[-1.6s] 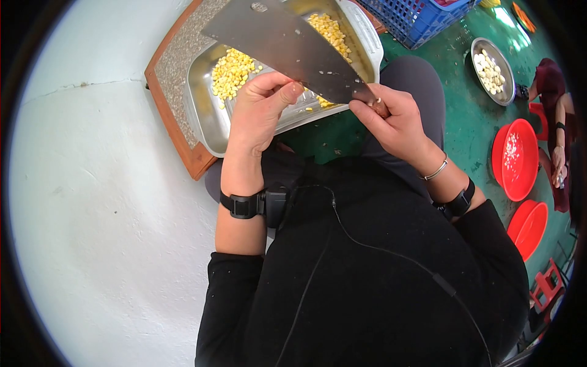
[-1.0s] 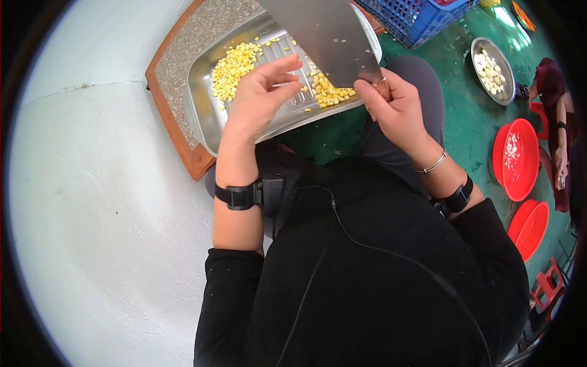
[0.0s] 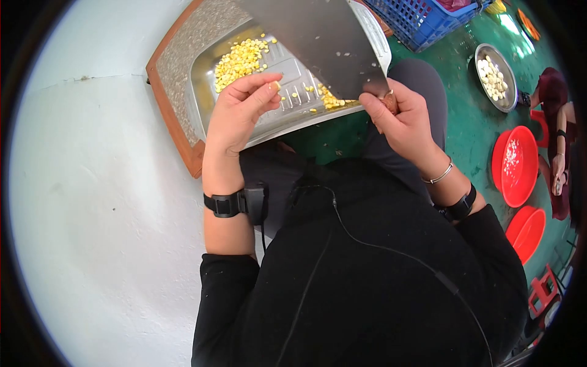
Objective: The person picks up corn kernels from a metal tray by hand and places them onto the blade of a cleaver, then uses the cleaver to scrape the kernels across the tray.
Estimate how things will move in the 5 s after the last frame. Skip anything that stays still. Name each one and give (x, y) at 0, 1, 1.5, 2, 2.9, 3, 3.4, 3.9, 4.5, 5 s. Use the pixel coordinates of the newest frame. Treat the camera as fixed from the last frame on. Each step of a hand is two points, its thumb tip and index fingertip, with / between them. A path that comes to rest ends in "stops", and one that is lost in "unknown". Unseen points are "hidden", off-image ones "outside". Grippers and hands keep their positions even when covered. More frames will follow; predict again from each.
steel cleaver with black handle: (328, 48) (292, 54) (293, 52) (291, 52) (303, 53) (300, 53) (289, 54) (306, 49) (329, 49) (337, 56)
yellow corn kernel: (277, 85) (292, 89) (295, 93) (295, 91) (290, 78) (290, 78) (296, 81) (305, 80) (313, 76) (316, 79)
left hand: (268, 86)/(277, 79) (283, 90)/(289, 84) (286, 94)/(292, 89) (284, 92)/(291, 85) (292, 83)/(289, 71) (290, 84)/(287, 72) (297, 88)/(293, 75) (307, 87)/(307, 82) (315, 80)/(315, 75) (318, 82)/(321, 78)
right hand: (362, 101)/(360, 91) (351, 114)/(352, 101) (351, 114)/(350, 101) (352, 114)/(350, 102) (358, 115)/(359, 104) (356, 114)/(357, 102) (352, 112)/(350, 94) (354, 108)/(355, 95) (362, 103)/(358, 93) (361, 102)/(361, 110)

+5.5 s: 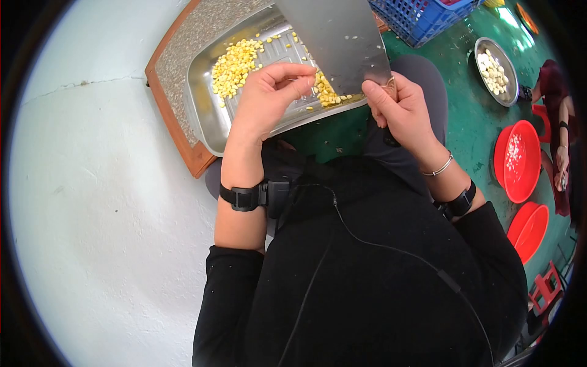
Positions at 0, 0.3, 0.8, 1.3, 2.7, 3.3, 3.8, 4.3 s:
steel cleaver with black handle: (344, 46) (359, 44) (357, 43) (350, 43) (279, 74) (289, 53) (348, 42) (329, 46)
yellow corn kernel: hidden hidden hidden (257, 89) (276, 86) (294, 86) hidden hidden
left hand: (308, 81)/(313, 71) (271, 86)/(277, 76) (257, 86)/(261, 73) (252, 97)/(252, 88) (270, 88)/(274, 79) (294, 90)/(295, 80) (269, 86)/(268, 80) (276, 91)/(275, 88)
right hand: (365, 86)/(358, 85) (374, 81)/(366, 77) (375, 84)/(366, 77) (369, 83)/(363, 81) (344, 112)/(338, 95) (344, 110)/(342, 96) (369, 86)/(366, 77) (361, 96)/(360, 88)

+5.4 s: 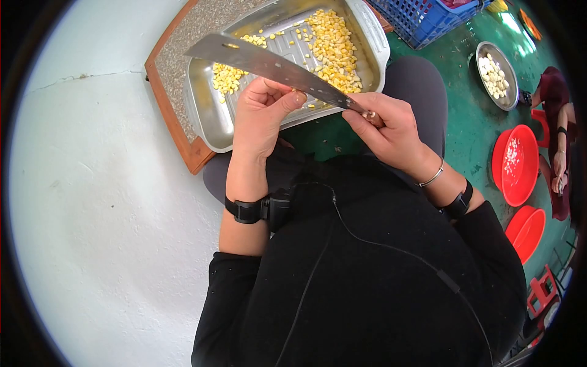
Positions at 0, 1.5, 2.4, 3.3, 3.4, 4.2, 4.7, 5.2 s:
steel cleaver with black handle: (284, 72) (353, 43) (334, 45) (291, 76) (289, 76) (269, 88) (283, 71) (268, 61)
yellow corn kernel: hidden hidden (265, 73) (271, 98) (269, 100) (269, 115) (266, 109) (268, 99)
left hand: (298, 95)/(294, 85) (233, 65)/(233, 58) (264, 80)/(259, 77) (271, 103)/(269, 96) (269, 106)/(266, 99) (270, 125)/(268, 111) (270, 121)/(266, 106) (275, 112)/(272, 97)
right hand: (346, 116)/(342, 99) (372, 86)/(369, 76) (367, 94)/(364, 85) (348, 124)/(343, 106) (348, 127)/(341, 109) (326, 130)/(310, 118) (327, 126)/(316, 109) (318, 116)/(306, 100)

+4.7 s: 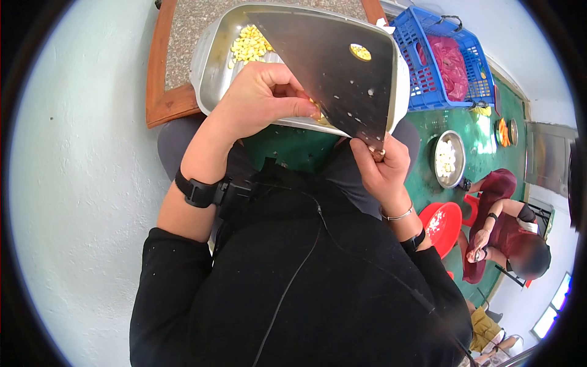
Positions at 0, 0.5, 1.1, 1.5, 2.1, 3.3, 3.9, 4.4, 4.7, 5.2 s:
steel cleaver with black handle: (344, 81) (342, 65) (343, 68) (338, 74) (330, 76) (336, 81) (401, 77) (415, 78) (410, 80) (398, 79)
yellow corn kernel: (313, 102) (317, 94) (318, 82) (317, 85) (320, 90) (342, 96) hidden hidden hidden hidden
yellow corn kernel: hidden hidden hidden hidden hidden hidden hidden hidden (270, 63) (309, 88)
left hand: (309, 114)/(315, 99) (315, 108)/(323, 95) (312, 92)/(321, 82) (308, 91)/(323, 82) (310, 97)/(324, 88) (342, 102)/(341, 99) (356, 60)/(377, 68) (303, 69)/(305, 61) (267, 66)/(270, 59) (299, 89)/(299, 84)
right hand: (350, 145)/(354, 128) (351, 133)/(355, 116) (357, 127)/(361, 112) (356, 131)/(359, 114) (356, 133)/(358, 117) (365, 132)/(369, 116) (397, 114)/(390, 123) (406, 115)/(401, 124) (403, 119)/(397, 125) (392, 124)/(389, 135)

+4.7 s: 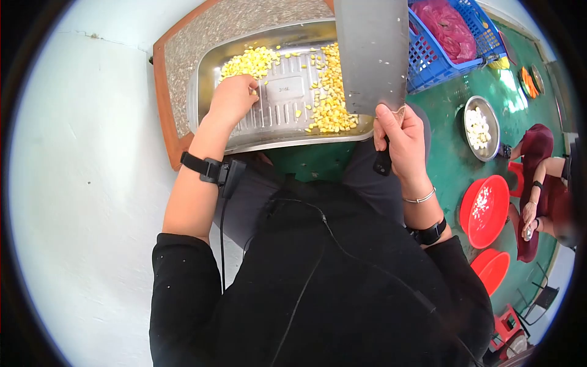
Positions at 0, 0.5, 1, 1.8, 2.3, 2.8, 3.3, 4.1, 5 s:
steel cleaver with black handle: (374, 62) (360, 66) (316, 71) (296, 101) (353, 67) (345, 69) (344, 70) (342, 71) (334, 73)
yellow corn kernel: (254, 92) (293, 104) (292, 96) (305, 108) hidden hidden hidden hidden hidden
left hand: (251, 95)/(253, 88) (282, 109)/(283, 103) (284, 99)/(288, 90) (297, 114)/(305, 101) (250, 98)/(253, 87) (241, 96)/(240, 90) (252, 96)/(250, 93) (273, 98)/(281, 89) (272, 104)/(269, 102)
right hand: (380, 107)/(378, 116) (369, 117)/(372, 129) (347, 138)/(348, 125) (342, 142)/(338, 125) (367, 124)/(368, 113) (365, 124)/(365, 113) unknown

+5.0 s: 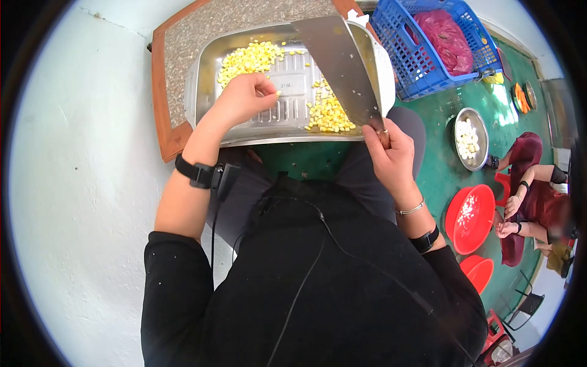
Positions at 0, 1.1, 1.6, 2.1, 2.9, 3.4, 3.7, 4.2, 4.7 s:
steel cleaver with black handle: (342, 73) (293, 109) (289, 121) (295, 134) (302, 132) (298, 128) (331, 101) (381, 94) (408, 90)
yellow corn kernel: (278, 93) hidden hidden (305, 114) (299, 108) (305, 109) (307, 112) hidden hidden
left hand: (274, 100)/(270, 97) (300, 118)/(300, 110) (301, 121)/(304, 113) (289, 113)/(297, 111) (279, 111)/(289, 102) (288, 112)/(299, 105) (307, 112)/(316, 103) (255, 96)/(259, 87) (263, 89)/(267, 77)
right hand: (367, 129)/(367, 118) (345, 149)/(342, 130) (347, 155)/(340, 134) (355, 159)/(347, 140) (358, 157)/(354, 139) (349, 154)/(349, 136) (359, 145)/(360, 132) (387, 127)/(381, 134) (407, 118)/(404, 112)

